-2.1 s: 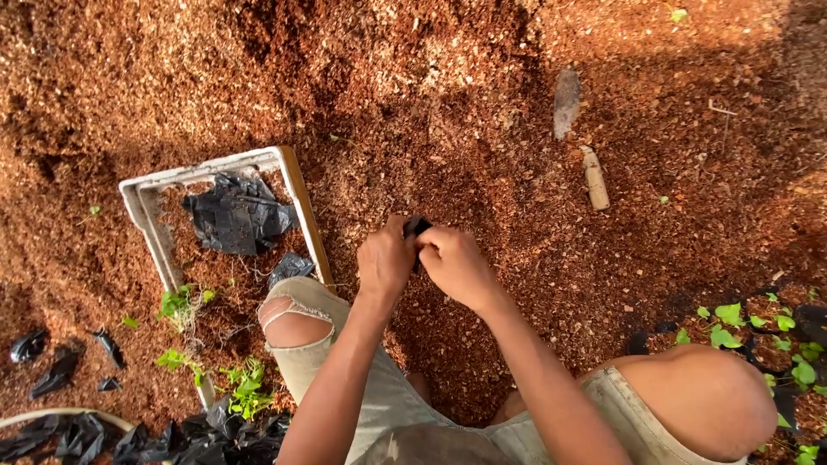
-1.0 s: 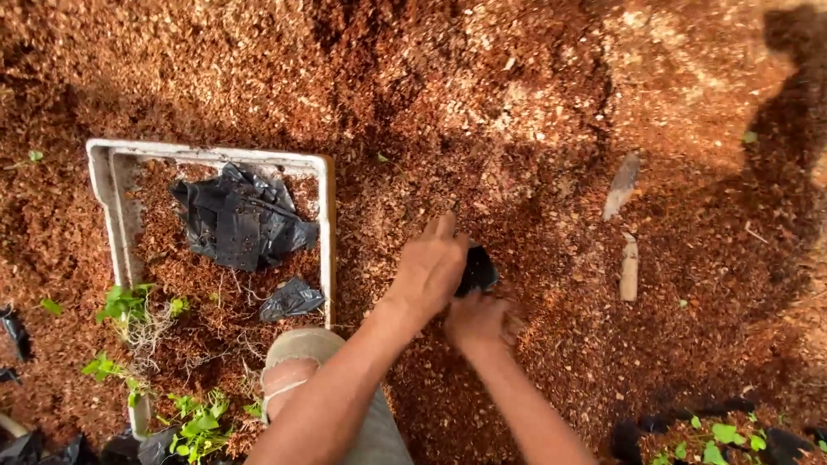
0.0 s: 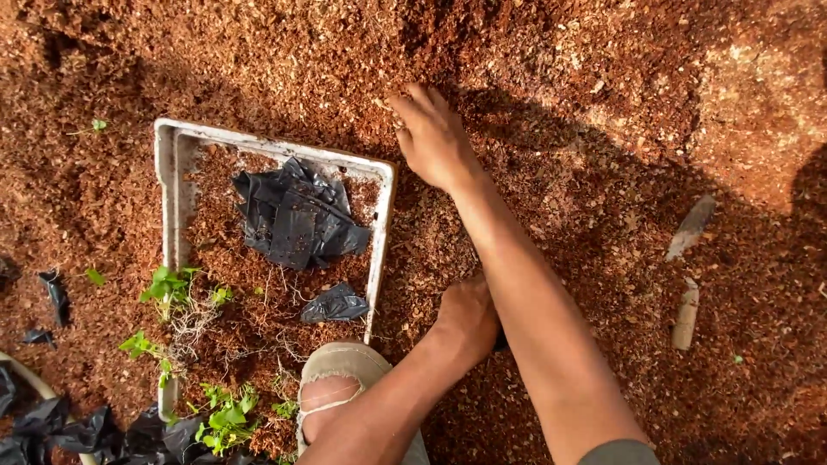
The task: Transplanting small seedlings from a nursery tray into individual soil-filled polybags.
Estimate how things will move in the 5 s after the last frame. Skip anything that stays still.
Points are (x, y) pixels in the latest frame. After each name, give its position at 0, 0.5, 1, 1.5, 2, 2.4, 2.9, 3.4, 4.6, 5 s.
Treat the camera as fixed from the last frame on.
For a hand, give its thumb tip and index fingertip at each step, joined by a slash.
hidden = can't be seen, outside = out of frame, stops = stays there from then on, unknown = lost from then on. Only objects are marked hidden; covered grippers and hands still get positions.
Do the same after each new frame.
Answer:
small black polybag: (499, 338) (496, 346) (500, 354) (494, 401) (492, 391) (490, 392) (487, 393) (484, 394) (477, 394) (502, 292)
trowel with wooden handle: (686, 274) (686, 274) (690, 289) (467, 218) (426, 125) (525, 230) (440, 154) (519, 210) (512, 248) (654, 349)
left hand: (479, 308)/(488, 292) (471, 302)/(460, 320) (485, 316)/(470, 325) (487, 383)/(476, 360) (471, 356)/(500, 340) (486, 364)/(484, 357) (454, 348)/(476, 342) (482, 360)/(480, 357) (468, 363)/(475, 367) (475, 271)/(505, 258)
right hand: (408, 132)/(392, 98) (524, 245)/(526, 232) (673, 316)/(682, 321) (471, 222)/(471, 230) (421, 122)/(419, 135) (519, 219)/(513, 229) (425, 149)/(426, 159) (522, 206)/(512, 208) (513, 243)/(502, 256) (660, 343)/(645, 346)

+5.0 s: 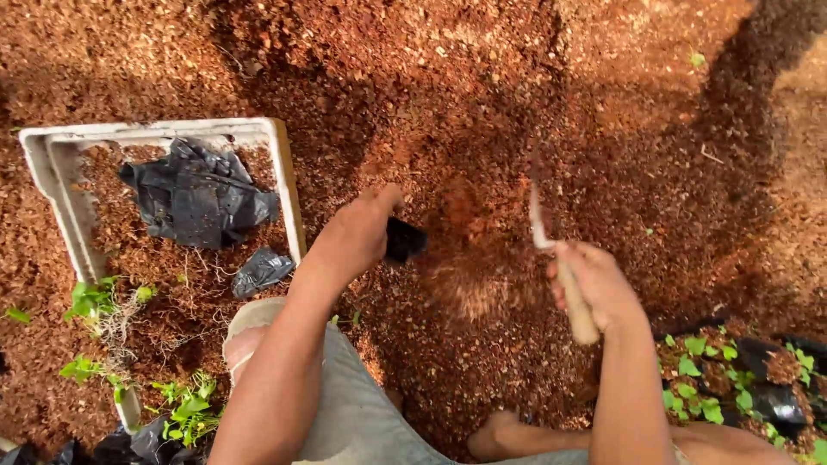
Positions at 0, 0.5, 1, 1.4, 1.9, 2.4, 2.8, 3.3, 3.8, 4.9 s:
small black polybag: (403, 240) (417, 221) (462, 244) (468, 251) (460, 265) (453, 269) (461, 257) (464, 262) (468, 266) (457, 259)
trowel with wooden handle: (549, 248) (587, 245) stops
left hand: (371, 228)/(397, 208) (387, 215)/(399, 217) (437, 236)/(447, 230) (453, 259)/(462, 241) (454, 279)/(465, 257) (442, 272)/(456, 263) (444, 266)/(459, 254) (445, 271)/(462, 256) (444, 275)/(458, 266) (438, 267)/(449, 266)
right hand: (558, 241)/(550, 249) (430, 268)/(435, 245) (510, 248)/(505, 258) (475, 311)/(465, 291) (474, 239)/(465, 226) (475, 291)/(459, 275) (484, 274)/(472, 270) (491, 252)/(489, 241) (501, 258)/(486, 244) (472, 286)/(469, 279)

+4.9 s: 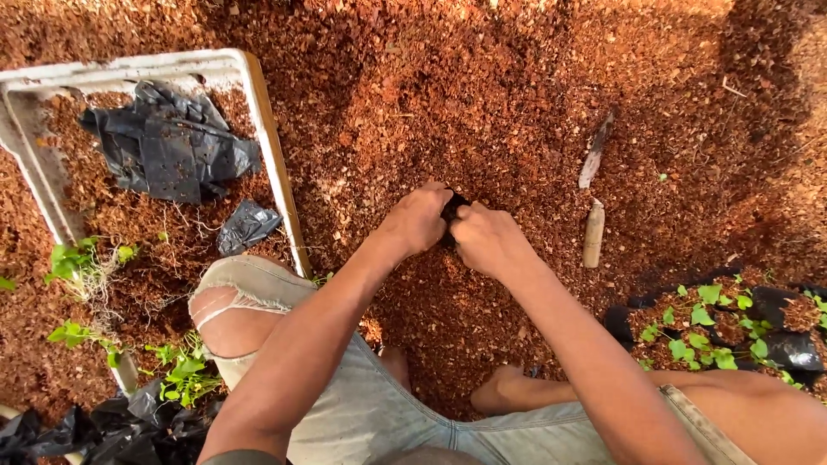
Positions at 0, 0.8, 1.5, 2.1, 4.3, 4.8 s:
left hand: (433, 224)/(445, 222) (444, 221)/(453, 209) (444, 217)/(453, 207) (440, 221)/(446, 210) (442, 207)/(449, 186) (433, 198)/(435, 204)
right hand: (470, 243)/(466, 236) (479, 229)/(465, 222) (505, 219)/(502, 203) (469, 251)/(453, 239) (473, 198)/(437, 196) (445, 241)/(445, 222)

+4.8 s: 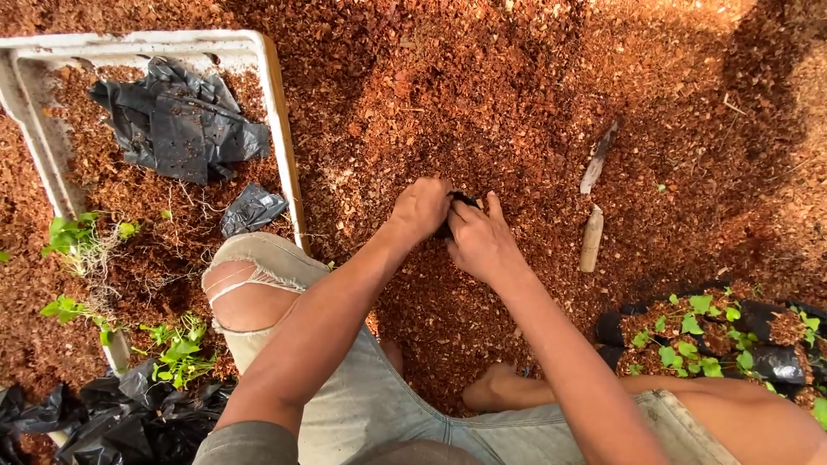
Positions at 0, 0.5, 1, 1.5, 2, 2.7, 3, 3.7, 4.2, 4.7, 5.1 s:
small black polybag: (457, 209) (458, 213) (438, 219) stops
bunch of seedlings with roots: (85, 247) (85, 247) (85, 247) (121, 241) outside (489, 111) (460, 97) (396, 92) (356, 72) (397, 93) (407, 94)
left hand: (441, 196)/(443, 202) (445, 199)/(447, 196) (94, 228)/(50, 212) (143, 272)/(95, 253) outside (487, 132)/(461, 127) (425, 148)/(379, 86) (376, 123)/(362, 94) (337, 118)/(332, 77) (355, 134)/(349, 73) (374, 133)/(370, 76)
right hand: (452, 238)/(452, 220) (437, 243)/(445, 233) (493, 209)/(489, 196) (473, 226)/(469, 213) (480, 225)/(475, 209) (463, 134)/(503, 102) (435, 126)/(457, 96) (370, 142)/(385, 105) (375, 142)/(374, 107) (370, 121)/(379, 106) (384, 101)/(413, 78)

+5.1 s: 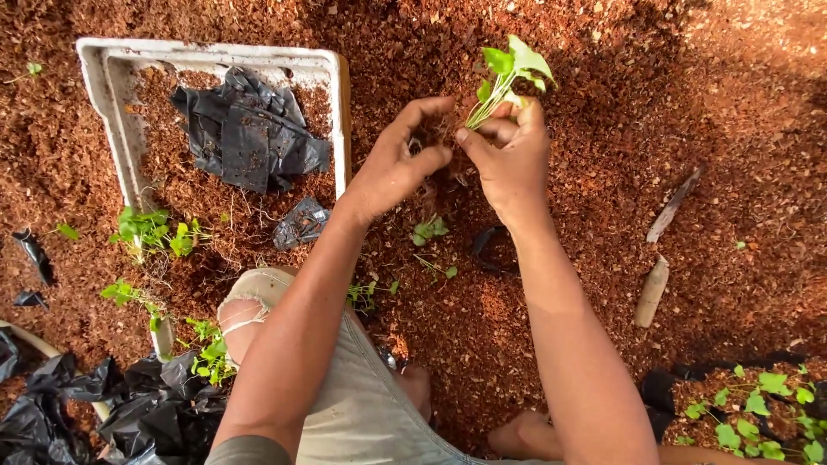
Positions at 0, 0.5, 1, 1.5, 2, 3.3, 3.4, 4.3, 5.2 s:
bunch of seedlings with roots: (474, 119) (464, 131) (465, 137) (464, 135) (464, 142) (445, 140) (448, 141) (558, 141) (500, 152)
left hand: (445, 159)/(451, 103) (447, 147)/(451, 142) (449, 163)/(448, 155) (442, 158)/(447, 155) (444, 171)/(451, 163) (413, 127)/(413, 124) (402, 118)/(403, 115) (412, 134)/(396, 102) (483, 166)/(486, 168)
right hand: (460, 129)/(493, 109) (459, 154)/(483, 105) (467, 146)/(507, 91) (470, 152)/(518, 91) (455, 163)/(508, 92) (465, 170)/(493, 145) (476, 162)/(508, 139) (539, 160)/(570, 134) (505, 162)/(535, 124)

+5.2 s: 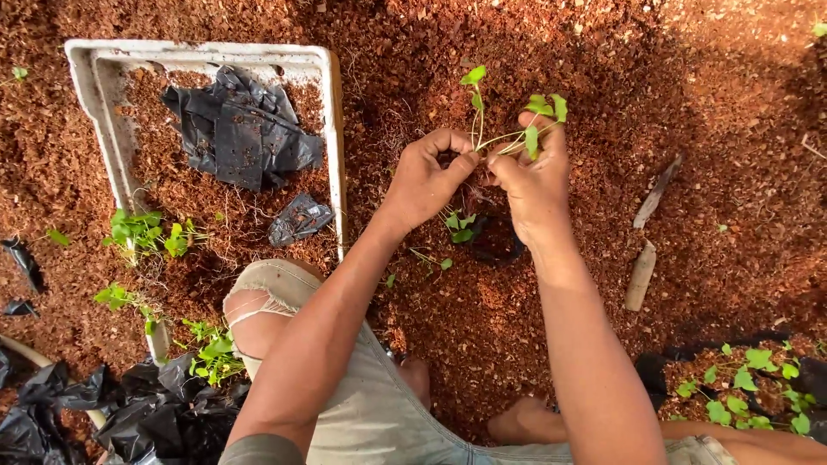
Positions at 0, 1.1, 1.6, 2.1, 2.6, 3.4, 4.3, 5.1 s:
bunch of seedlings with roots: (488, 146) (568, 147) (474, 82) stops
large-leaved seedling: (459, 225) (459, 225) (459, 225) (443, 128) (423, 109) (617, 113) (504, 54) (504, 54)
small seedling cluster: hidden hidden hidden hidden (412, 162) (412, 162) (417, 105) (461, 138)
left hand: (473, 160)/(475, 162) (408, 71)/(409, 74) (413, 102)/(409, 77) (427, 151)/(432, 154) (420, 127)/(423, 125) (385, 157)/(398, 143) (419, 125)/(419, 122) (436, 139)/(456, 138)
right hand: (494, 156)/(521, 117) (553, 165)/(561, 138) (506, 121)/(519, 85) (542, 186)/(539, 169) (450, 176)/(472, 127) (572, 134)/(565, 132) (552, 116)/(563, 94) (465, 159)/(465, 152)

